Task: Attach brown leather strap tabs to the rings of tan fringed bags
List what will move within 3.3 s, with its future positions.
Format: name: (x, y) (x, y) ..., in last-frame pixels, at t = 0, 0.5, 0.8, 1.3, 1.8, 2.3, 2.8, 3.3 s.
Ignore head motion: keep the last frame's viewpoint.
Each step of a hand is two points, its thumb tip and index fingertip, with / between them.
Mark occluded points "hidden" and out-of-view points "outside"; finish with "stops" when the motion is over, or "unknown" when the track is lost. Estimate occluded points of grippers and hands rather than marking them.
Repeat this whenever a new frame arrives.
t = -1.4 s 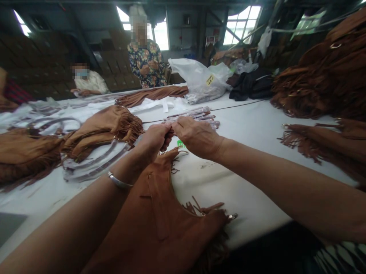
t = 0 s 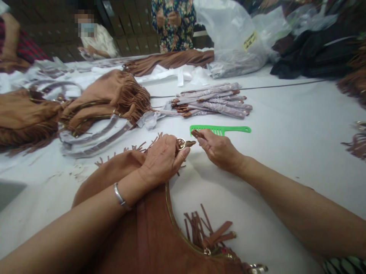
tan fringed bag with metal rings: (146, 228) (141, 215) (141, 214) (143, 218) (142, 219) (141, 217) (141, 214) (143, 211)
plastic-wrapped brown leather strap: (197, 135) (249, 158) (239, 153) (235, 152) (234, 151) (235, 151) (245, 146) (269, 154)
left hand: (186, 147)/(177, 149) (182, 149)/(176, 150) (182, 149)/(176, 150) (181, 149)/(177, 149) (180, 149)/(176, 150) (181, 150)/(177, 151) (187, 155)/(182, 157) (195, 163)/(186, 160)
right hand: (198, 139)/(196, 137) (198, 148)/(191, 139) (199, 151)/(190, 143) (196, 154)/(188, 148) (194, 152)/(189, 147) (194, 151)/(190, 143) (198, 146)/(199, 148) (205, 153)/(204, 159)

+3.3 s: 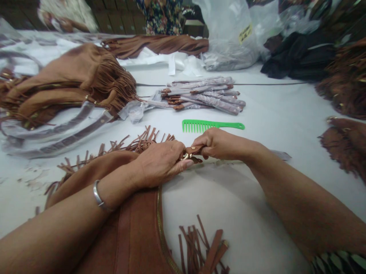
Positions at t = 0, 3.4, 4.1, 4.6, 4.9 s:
tan fringed bag with metal rings: (126, 225) outside outside outside outside
plastic-wrapped brown leather strap: (273, 154) (155, 272) (165, 224) (169, 215) (203, 178)
left hand: (190, 164)/(179, 160) (172, 235)/outside (149, 226)/(150, 226) (154, 227)/(141, 232) outside
right hand: (200, 152)/(199, 159) outside (176, 232)/(172, 213) (168, 209)/(170, 214) (196, 184)/(194, 189)

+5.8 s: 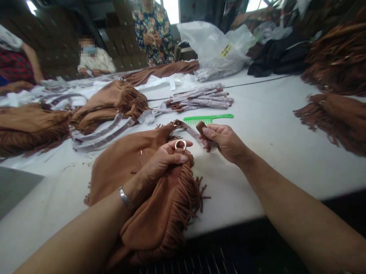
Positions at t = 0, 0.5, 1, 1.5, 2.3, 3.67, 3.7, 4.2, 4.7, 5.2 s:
tan fringed bag with metal rings: (143, 186) (142, 187) (135, 170) (137, 157) (141, 186) (121, 171) (119, 173) (119, 171) (116, 169) (116, 170)
plastic-wrapped brown leather strap: (196, 135) (193, 136) (194, 133) (194, 134) (193, 136) (198, 137) (196, 137) (195, 138) (190, 140) (189, 142)
left hand: (189, 159)/(188, 146) (196, 161)/(184, 149) (195, 158)/(190, 150) (195, 163)/(190, 154) (199, 154)/(190, 161) (187, 164)/(176, 166) (188, 165)/(176, 167) (184, 164)/(176, 165) (184, 169)/(178, 166) (185, 168)/(179, 168)
right hand: (203, 130)/(201, 138) (188, 154)/(193, 155) (191, 152)/(198, 157) (195, 145)/(199, 148) (197, 129)/(196, 141) (193, 150)/(190, 155) (193, 151)/(188, 156) (194, 157)/(191, 158) (192, 172)/(181, 152) (195, 172)/(183, 153)

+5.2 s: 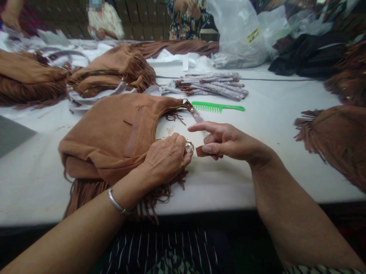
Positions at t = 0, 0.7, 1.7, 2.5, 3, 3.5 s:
tan fringed bag with metal rings: (114, 139) (114, 139) (114, 140) (107, 138) (101, 142) (95, 146)
plastic-wrapped brown leather strap: (199, 120) (196, 119) (198, 121) (193, 121) (194, 124) (196, 127)
left hand: (188, 149)/(181, 148) (187, 151)/(181, 148) (190, 168)/(189, 162) (190, 167)/(188, 159) unknown
right hand: (200, 152)/(189, 132) (195, 151)/(185, 130) (196, 149)/(183, 141) (191, 151)/(197, 154) unknown

